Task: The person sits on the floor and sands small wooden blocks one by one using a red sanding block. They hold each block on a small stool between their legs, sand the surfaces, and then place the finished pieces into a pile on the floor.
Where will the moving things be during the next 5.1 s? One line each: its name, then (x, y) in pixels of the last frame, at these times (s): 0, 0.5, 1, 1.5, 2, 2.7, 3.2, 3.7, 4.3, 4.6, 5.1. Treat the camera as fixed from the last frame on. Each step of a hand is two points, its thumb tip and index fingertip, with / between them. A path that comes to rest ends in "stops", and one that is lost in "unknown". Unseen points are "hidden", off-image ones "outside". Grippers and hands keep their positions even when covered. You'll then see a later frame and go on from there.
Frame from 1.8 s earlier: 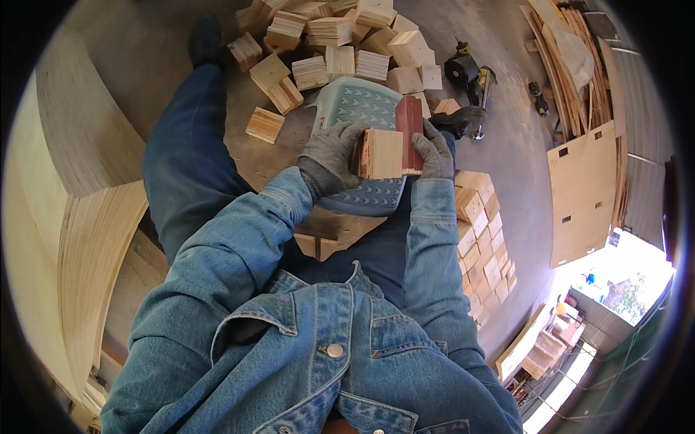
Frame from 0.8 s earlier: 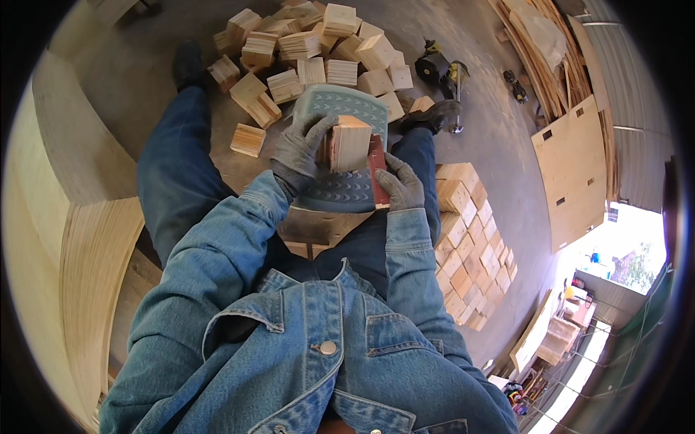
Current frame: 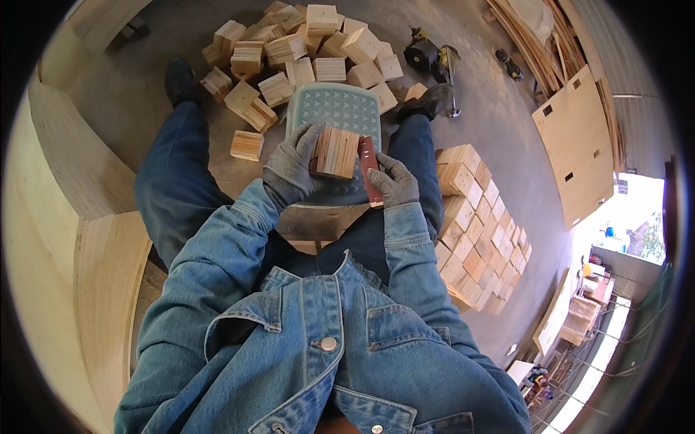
layered wooden block: (335, 153) (335, 153) (317, 124) (262, 104) (266, 106) (247, 107) (260, 105) (292, 112) (330, 143) (407, 161) (470, 198)
red sanding block: (370, 170) (370, 170) (372, 164) (359, 161) (368, 177) (365, 183) (337, 160) (331, 169) stops
left hand: (330, 181)/(321, 124) (324, 177)/(314, 120) (325, 154)/(304, 107) (262, 112)/(255, 108) (268, 113)/(259, 110) (252, 111)/(245, 113) (256, 111)/(255, 110) (282, 127)/(290, 114) (301, 166)/(310, 131) (390, 202)/(384, 128) (440, 233)/(469, 159)
right hand: (368, 174)/(375, 155) (367, 173)/(376, 155) (370, 166)/(381, 152) (352, 166)/(366, 151) (366, 181)/(377, 167) (368, 187)/(372, 170) (330, 172)/(345, 151) (347, 175)/(364, 155) (366, 185)/(360, 159) (413, 194)/(373, 175) (487, 235)/(468, 194)

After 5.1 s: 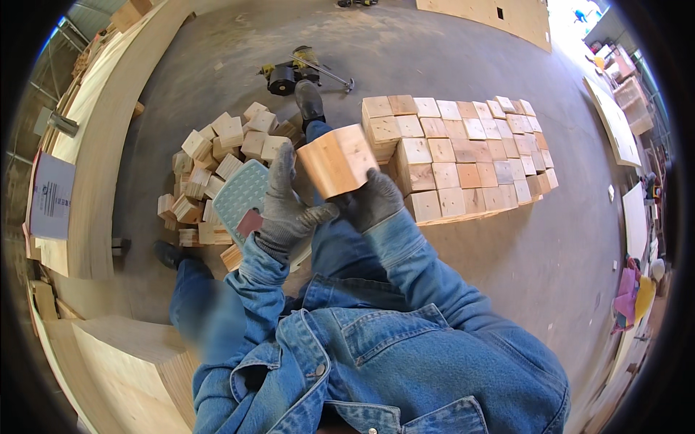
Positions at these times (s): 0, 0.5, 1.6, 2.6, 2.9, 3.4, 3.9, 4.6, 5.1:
layered wooden block: (338, 161) (382, 190) (382, 180) (382, 177) (382, 176) (380, 170) (380, 170) hidden hidden
left hand: (335, 212)/(287, 148) (219, 265)/(205, 257) (233, 267)/(223, 263) (238, 262)/(234, 257) (240, 261)/(236, 256) (238, 261)/(228, 255) (232, 261)/(221, 256) (235, 261)/(232, 260) (220, 262)/(208, 270)
right hand: (375, 171)/(347, 153) (384, 196)/(383, 198) (378, 191)/(377, 196) (368, 181)/(368, 185) (369, 185)/(369, 189) (366, 187)/(365, 190) (386, 179)/(380, 182) (343, 136)/(339, 133) (298, 179)/(292, 171)

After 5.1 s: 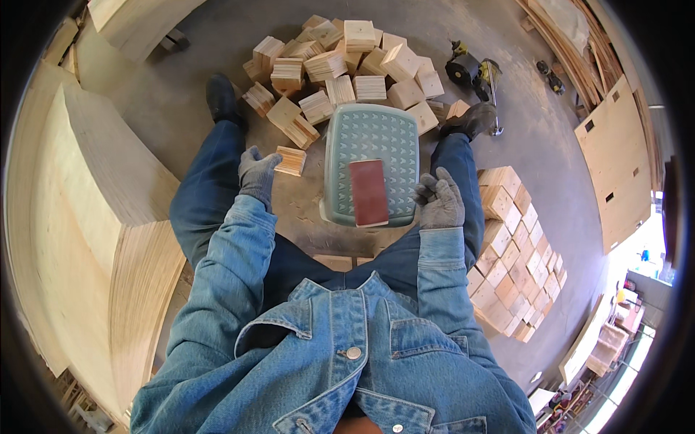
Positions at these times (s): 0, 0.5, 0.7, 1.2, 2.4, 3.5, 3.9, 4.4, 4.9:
red sanding block: (368, 193) (368, 193) (368, 193) (368, 193) (399, 185) (398, 189) (400, 188) (408, 193) (386, 172)
layered wooden block with holes: (290, 161) (291, 161) (290, 163) (270, 158) (325, 155) (344, 171) (345, 157) (362, 159) (363, 163)
left hand: (278, 155)/(255, 147) (303, 173)/(271, 151) (298, 174)/(269, 152) (278, 162)/(250, 145) (299, 158)/(305, 139) (318, 140)/(324, 152) (341, 165)/(324, 162) (356, 188)/(339, 124) (362, 187)/(351, 136)
right hand: (442, 183)/(439, 169) (443, 188)/(438, 174) (436, 186)/(432, 173) (416, 184)/(422, 172) (391, 195)/(415, 171) (396, 196)/(405, 174) (400, 194)/(408, 175) (401, 207)/(421, 179) (372, 195)/(379, 162)

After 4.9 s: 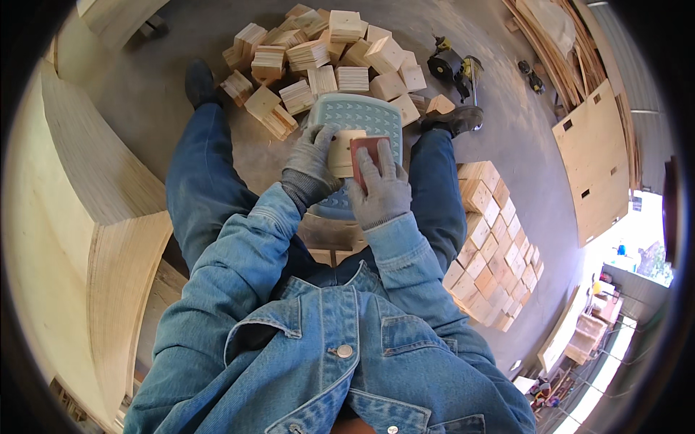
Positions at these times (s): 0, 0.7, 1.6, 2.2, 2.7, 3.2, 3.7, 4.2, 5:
red sanding block: (370, 163) (378, 189) (379, 194) (386, 124) (391, 173) (394, 180) (390, 183) (394, 177) (397, 158)
layered wooden block with holes: (345, 153) (354, 152) (356, 155) (355, 156) (358, 157) stops
left hand: (344, 178)/(334, 126) (346, 176)/(340, 127) (347, 179)/(343, 132) stops
right hand: (355, 186)/(363, 153) (361, 211)/(371, 178) (364, 217)/(371, 182) (371, 141)/(381, 112) (375, 193)/(382, 161) (378, 196)/(386, 167) (374, 201)/(383, 172) (377, 194)/(385, 163) (380, 175)/(390, 145)

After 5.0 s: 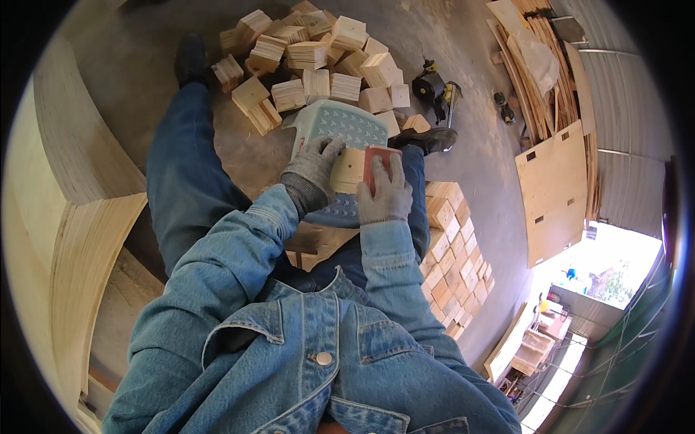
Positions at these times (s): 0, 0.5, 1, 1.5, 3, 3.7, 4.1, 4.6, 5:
red sanding block: (382, 173) (381, 168) (380, 154) (382, 151) (375, 153) (388, 138) (379, 195) (378, 177) (381, 159)
right hand: (364, 186)/(377, 159) (362, 181)/(374, 154) (362, 169)/(374, 143) (365, 165)/(376, 139) (357, 169)/(369, 139) (370, 153)/(384, 126) (359, 215)/(371, 186) (360, 194)/(372, 165) (366, 174)/(377, 146)

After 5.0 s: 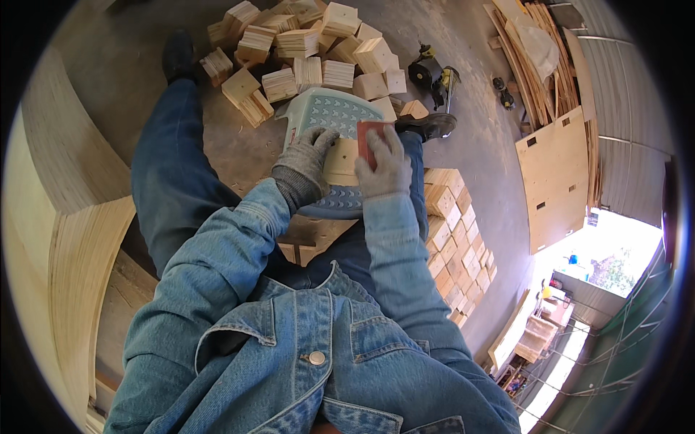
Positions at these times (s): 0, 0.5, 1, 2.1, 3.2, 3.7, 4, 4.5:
red sanding block: (376, 148) (366, 174) (366, 169) (367, 142) (372, 141) (372, 149) (375, 144) (377, 144)
right hand: (361, 163)/(371, 134) (360, 177)/(376, 149) (362, 170)/(375, 145) (367, 141)/(375, 123) (370, 139)/(379, 120) (357, 166)/(372, 138) (360, 164)/(374, 136) (361, 159)/(374, 131)

